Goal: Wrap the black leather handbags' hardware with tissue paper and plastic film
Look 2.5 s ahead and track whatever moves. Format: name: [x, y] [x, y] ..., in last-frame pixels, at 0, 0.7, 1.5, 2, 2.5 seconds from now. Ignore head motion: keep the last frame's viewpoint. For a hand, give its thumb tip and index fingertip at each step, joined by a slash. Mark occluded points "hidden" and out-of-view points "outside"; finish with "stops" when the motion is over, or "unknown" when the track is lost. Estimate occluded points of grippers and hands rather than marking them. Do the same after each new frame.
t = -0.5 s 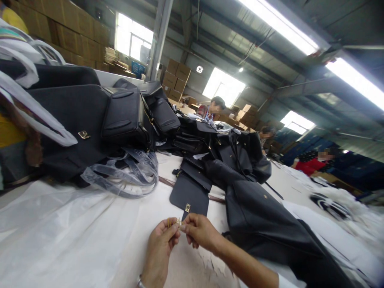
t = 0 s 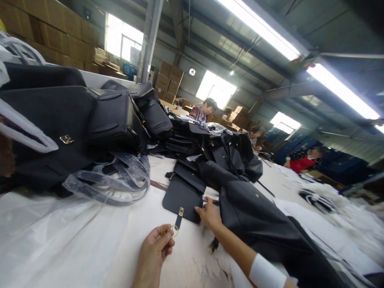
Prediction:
small gold metal hardware piece: [172, 230] [169, 231] [171, 233] [179, 243] hidden
small black leather flap bag with gold clasp: [184, 192] [191, 174] [188, 175] [184, 185] [184, 185]
left hand: [175, 231]/[171, 228] [174, 232]/[171, 229] [173, 228]/[172, 233] [181, 232]/[177, 241] [179, 232]/[177, 241]
right hand: [197, 208]/[204, 197] [212, 170]/[209, 171] [205, 184]/[204, 180] [162, 193]/[164, 190] unknown

